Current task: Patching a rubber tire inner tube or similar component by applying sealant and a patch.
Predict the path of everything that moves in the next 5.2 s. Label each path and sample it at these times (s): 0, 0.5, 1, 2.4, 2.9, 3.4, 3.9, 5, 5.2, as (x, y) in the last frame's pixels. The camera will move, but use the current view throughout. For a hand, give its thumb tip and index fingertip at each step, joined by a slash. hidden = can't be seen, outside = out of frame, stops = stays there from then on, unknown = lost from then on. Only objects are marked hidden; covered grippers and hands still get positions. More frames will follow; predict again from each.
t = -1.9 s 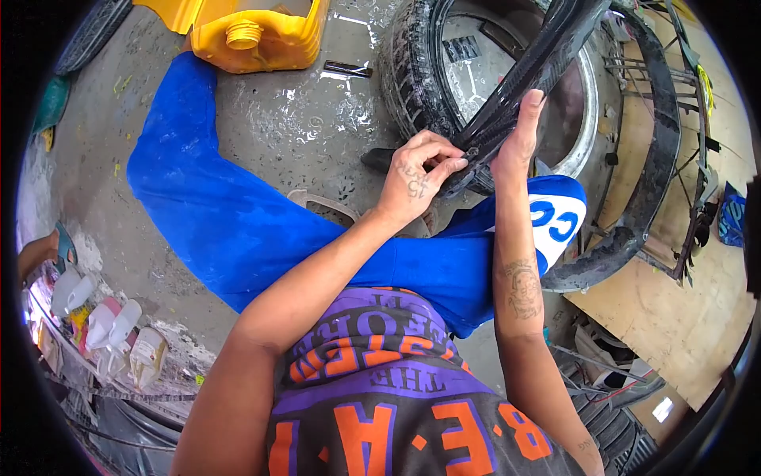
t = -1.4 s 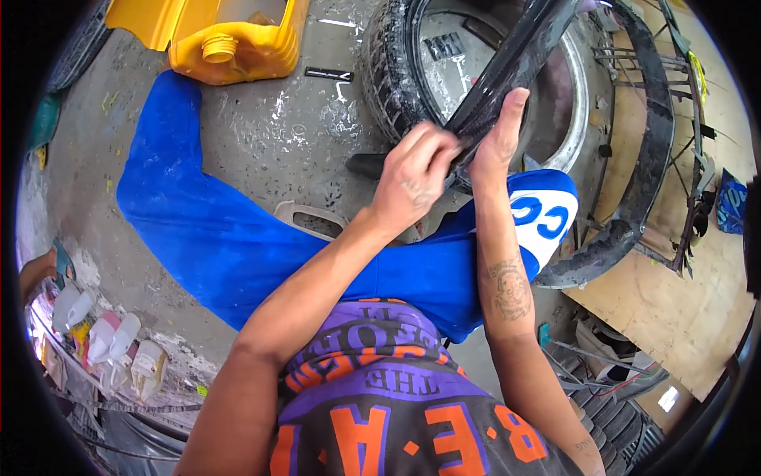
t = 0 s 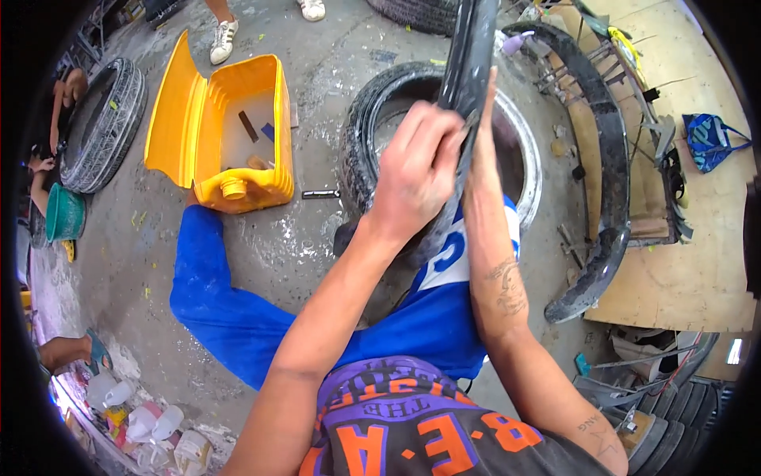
long black carbon-fiber trim piece: (468, 71) (463, 64) (444, 71) (403, 64) (415, 80) (393, 67) (396, 74) (387, 93) (385, 95)
small folded sandpaper piece: (468, 121) (454, 130) (439, 139) hidden (282, 109) (401, 113) (410, 116) (359, 167) (351, 177)
left hand: (447, 149)/(448, 144) (441, 141)/(442, 139) (431, 135)/(431, 132) (255, 136)/(252, 136) (274, 113)/(270, 109) (391, 114)/(393, 107) (397, 111)/(400, 107) (321, 187)/(388, 132) (330, 186)/(362, 139)
right hand: (495, 78)/(445, 95) (488, 78)/(439, 94) (477, 67)/(422, 83) (430, 88)/(390, 118) (437, 93)/(391, 107) (411, 87)/(377, 118) (414, 83)/(379, 117) (414, 86)/(381, 125) (414, 85)/(382, 126)

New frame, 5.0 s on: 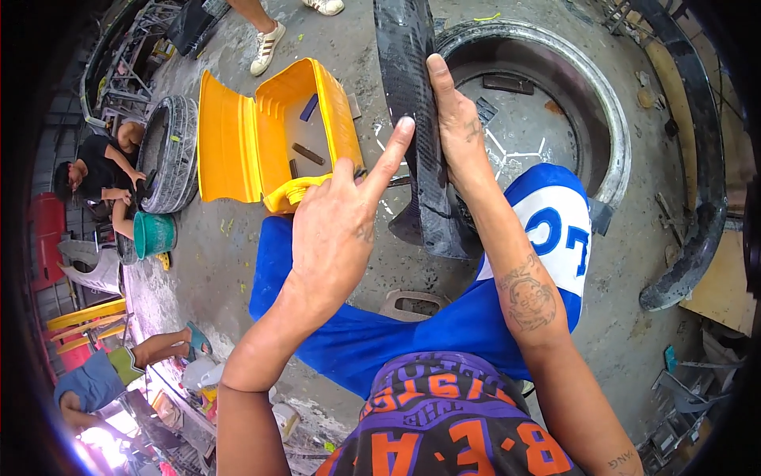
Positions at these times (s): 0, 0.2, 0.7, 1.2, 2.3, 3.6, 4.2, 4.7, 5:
long black carbon-fiber trim piece: (409, 77) (408, 80) (411, 70) (414, 49) (404, 53) (404, 59) (403, 57) (406, 62) (403, 52)
small folded sandpaper piece: (385, 177) (379, 188) (411, 110) (421, 107) (398, 60) (401, 84) (379, 61) (387, 70) (393, 82)
left hand: (356, 200)/(409, 129) (362, 198)/(379, 146) (408, 117)/(403, 112) (412, 111)/(406, 110) (400, 91)/(394, 91) (397, 99)/(388, 98) (377, 86)/(369, 88) (394, 98)/(386, 104) (394, 103)/(384, 107)
right hand: (433, 63)/(419, 112) (433, 62)/(420, 112) (440, 65)/(409, 95) (439, 60)/(421, 106) (426, 68)/(412, 109) (429, 68)/(416, 108) (429, 61)/(411, 104) (426, 64)/(415, 104) (424, 61)/(408, 103)

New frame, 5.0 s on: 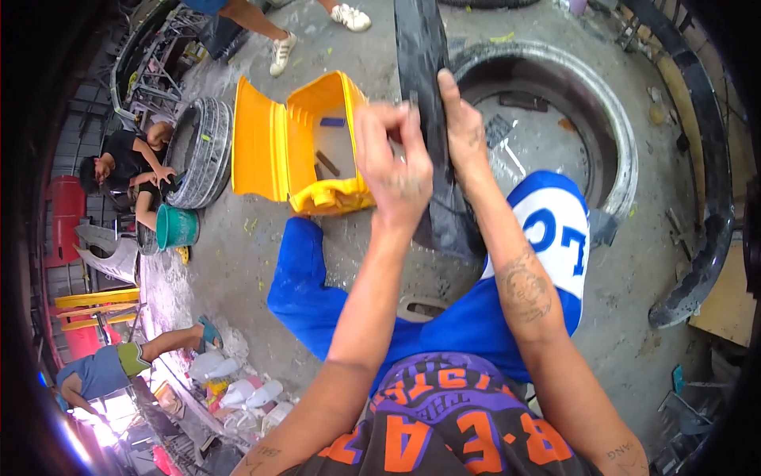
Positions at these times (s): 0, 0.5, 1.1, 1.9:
long black carbon-fiber trim piece: (423, 74) (426, 85) (433, 91) (432, 83)
small folded sandpaper piece: (413, 100) (374, 93) (397, 103) (428, 117)
left hand: (413, 117)/(405, 120) (381, 102)/(375, 106) (396, 184)/(398, 178) (423, 119)/(419, 120)

